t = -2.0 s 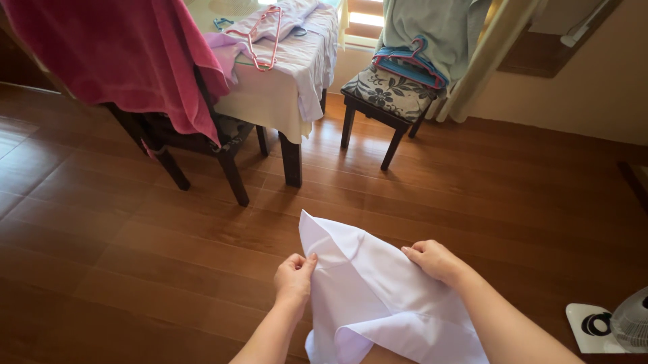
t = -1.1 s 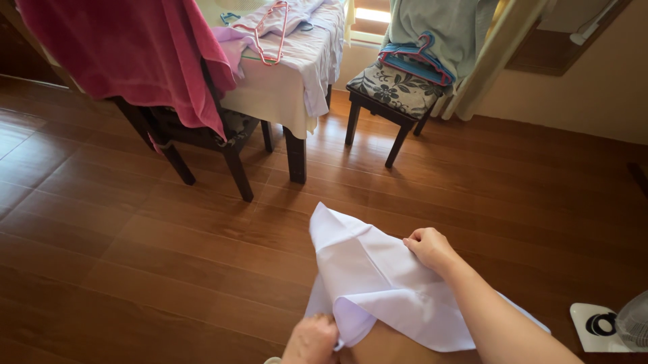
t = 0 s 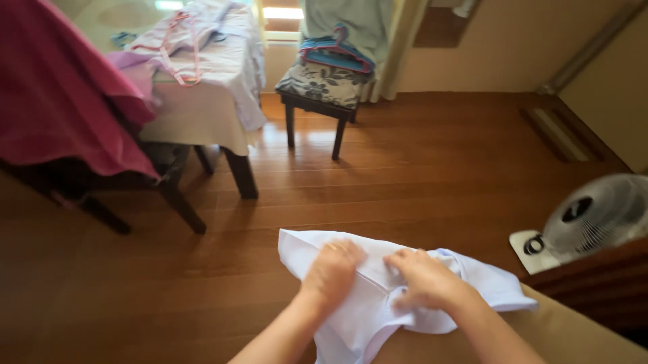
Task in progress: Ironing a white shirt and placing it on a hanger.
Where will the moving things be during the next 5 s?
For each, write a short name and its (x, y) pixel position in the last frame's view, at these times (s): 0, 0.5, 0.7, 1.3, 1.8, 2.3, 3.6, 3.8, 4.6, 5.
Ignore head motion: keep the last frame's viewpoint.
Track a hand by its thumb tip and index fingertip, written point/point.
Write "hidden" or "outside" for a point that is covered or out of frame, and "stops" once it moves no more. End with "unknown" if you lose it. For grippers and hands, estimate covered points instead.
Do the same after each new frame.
white shirt: (375, 285) (385, 232) (385, 232) (385, 232) (385, 232) (385, 232) (483, 231) (481, 224) (468, 223) (454, 231)
black and chrome clothes iron: hidden hidden outside outside outside outside (432, 245) (456, 220) (469, 208) (468, 221)
left hand: (349, 263)/(352, 250) (456, 263)/(469, 249) (542, 307)/(559, 295) outside outside (614, 280)/(620, 267) (435, 212)/(434, 206) (434, 220)/(431, 217) (441, 226)/(435, 219) (435, 227)/(430, 223)
right hand: (401, 319)/(382, 259) (465, 287)/(471, 271) (567, 336)/(575, 320) outside outside outside (446, 256)/(431, 271) (476, 233)/(461, 251) (489, 220)/(475, 249) (488, 229)/(475, 258)

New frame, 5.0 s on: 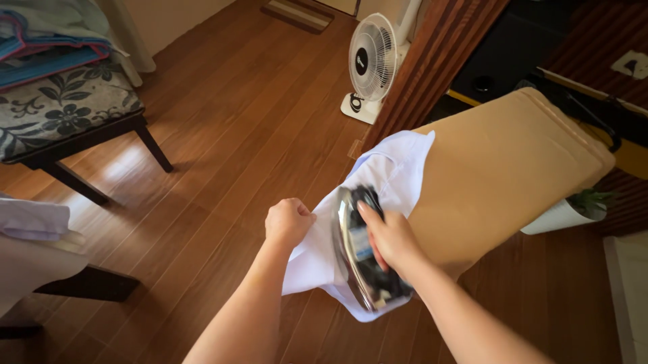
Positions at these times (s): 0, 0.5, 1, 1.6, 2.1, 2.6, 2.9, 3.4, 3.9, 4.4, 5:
white shirt: (334, 217) (348, 210) (353, 209) (356, 192) (323, 231) (326, 220) (343, 206) (353, 196) (356, 190) stops
black and chrome clothes iron: (367, 250) (389, 283) (388, 280) (368, 253) (356, 229) (361, 236) (384, 260) (386, 264) (379, 252) (379, 256) (383, 256)
left hand: (313, 219)/(306, 219) (306, 216)/(297, 224) (301, 227)/(303, 227) (308, 228)/(304, 229) stops
right hand: (363, 205)/(376, 240) (388, 243)/(404, 276) (385, 246)/(405, 277) (357, 214)/(370, 233) (345, 187)/(363, 216) (355, 196)/(372, 230) (381, 217)/(397, 252) (376, 232)/(395, 257) (361, 218)/(371, 233) (367, 223)/(392, 244) (370, 220)/(390, 244)

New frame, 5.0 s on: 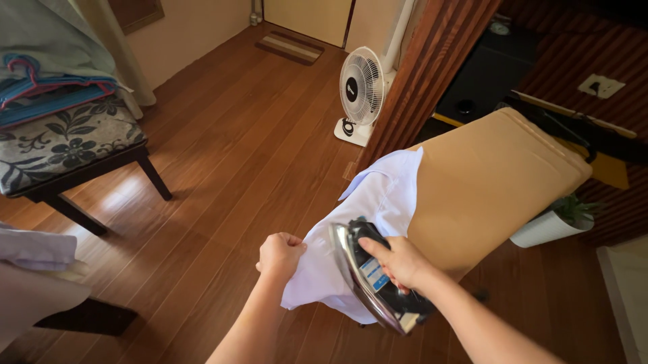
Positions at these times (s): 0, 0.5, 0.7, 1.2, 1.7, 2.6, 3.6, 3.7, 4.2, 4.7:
white shirt: (356, 209) (346, 225) (344, 235) (343, 242) (329, 231) (344, 225) (344, 222) (351, 221) (421, 262) (421, 262)
black and chrome clothes iron: (378, 275) (378, 265) (383, 276) (381, 297) (373, 277) (369, 261) (378, 275) (393, 279) (529, 251) (543, 222)
left hand: (306, 246)/(302, 246) (309, 245)/(304, 245) (313, 237)/(307, 240) (311, 233)/(309, 235) (300, 254)/(293, 250) (304, 237)/(298, 230) (293, 234)/(287, 229) (295, 228)/(287, 219) (379, 204)/(375, 192) (413, 187)/(409, 178)
right hand: (365, 239)/(385, 264) (371, 223)/(386, 251) (377, 232)/(394, 263) (377, 253)/(392, 286) (365, 237)/(385, 266) (355, 224)/(373, 250) (361, 235)/(379, 261) (372, 239)/(388, 261) (504, 206)/(525, 234) (515, 184)/(533, 211)

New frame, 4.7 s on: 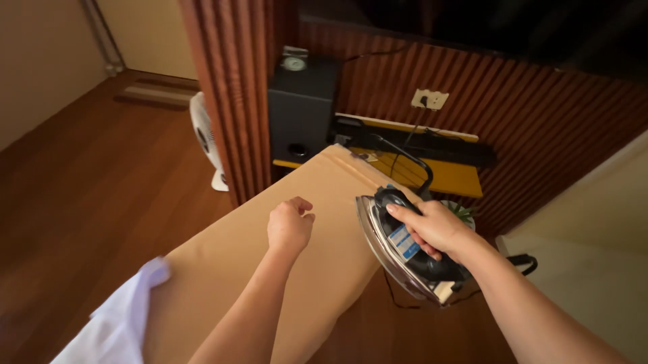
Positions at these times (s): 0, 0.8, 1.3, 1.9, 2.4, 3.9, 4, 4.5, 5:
black and chrome clothes iron: (408, 246) (363, 171) (370, 192) hidden hidden hidden hidden hidden hidden
left hand: (311, 216)/(308, 207) (316, 160)/(316, 155) (420, 169)/(422, 166) outside outside outside outside outside outside
right hand: (391, 205)/(414, 231) (349, 154)/(368, 168) (430, 179)/(443, 179) outside outside outside outside outside outside

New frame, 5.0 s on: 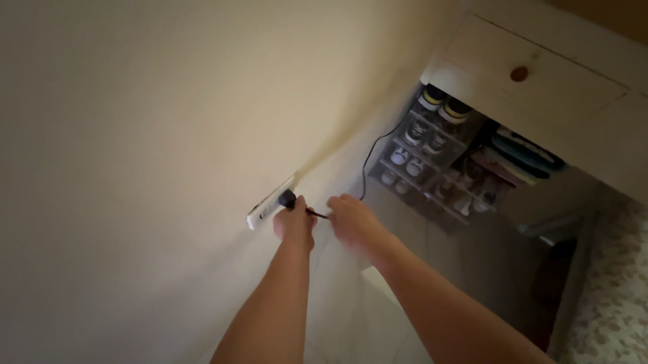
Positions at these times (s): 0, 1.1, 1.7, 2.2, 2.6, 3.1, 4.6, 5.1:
black power plug with cord: (289, 200) (501, 128) (512, 110) (503, 120) (513, 126) hidden hidden hidden
left hand: (302, 195)/(307, 208) (482, 116)/(484, 122) (490, 106)/(480, 114) (474, 124)/(467, 126) (383, 142)/(375, 140) (150, 286)/(142, 304) unknown
right hand: (332, 216)/(333, 211) (493, 130)/(494, 122) (515, 115)/(510, 103) (501, 125)/(498, 119) (405, 146)/(402, 139) (158, 317)/(148, 313) unknown

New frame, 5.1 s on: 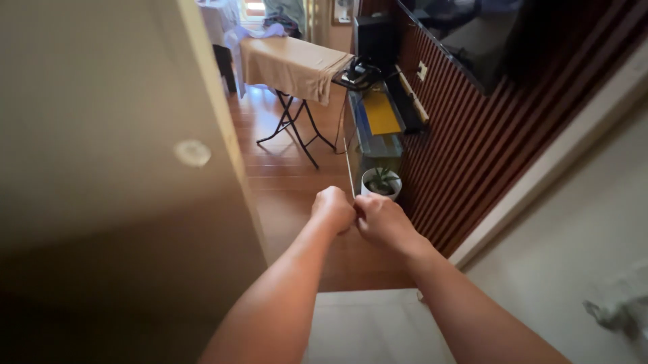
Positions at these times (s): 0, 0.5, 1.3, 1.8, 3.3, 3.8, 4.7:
white shirt: (249, 33) (249, 33) (249, 33) (249, 33) outside outside outside
left hand: (350, 218)/(343, 211) (322, 127)/(317, 129) (238, 57)/(235, 56) (182, 30)/(177, 31) (133, 23)/(137, 26) outside/(98, 2) outside
right hand: (356, 217)/(357, 214) (325, 117)/(326, 117) (241, 47)/(241, 50) (182, 24)/(182, 25) (160, 27)/(160, 28) outside outside

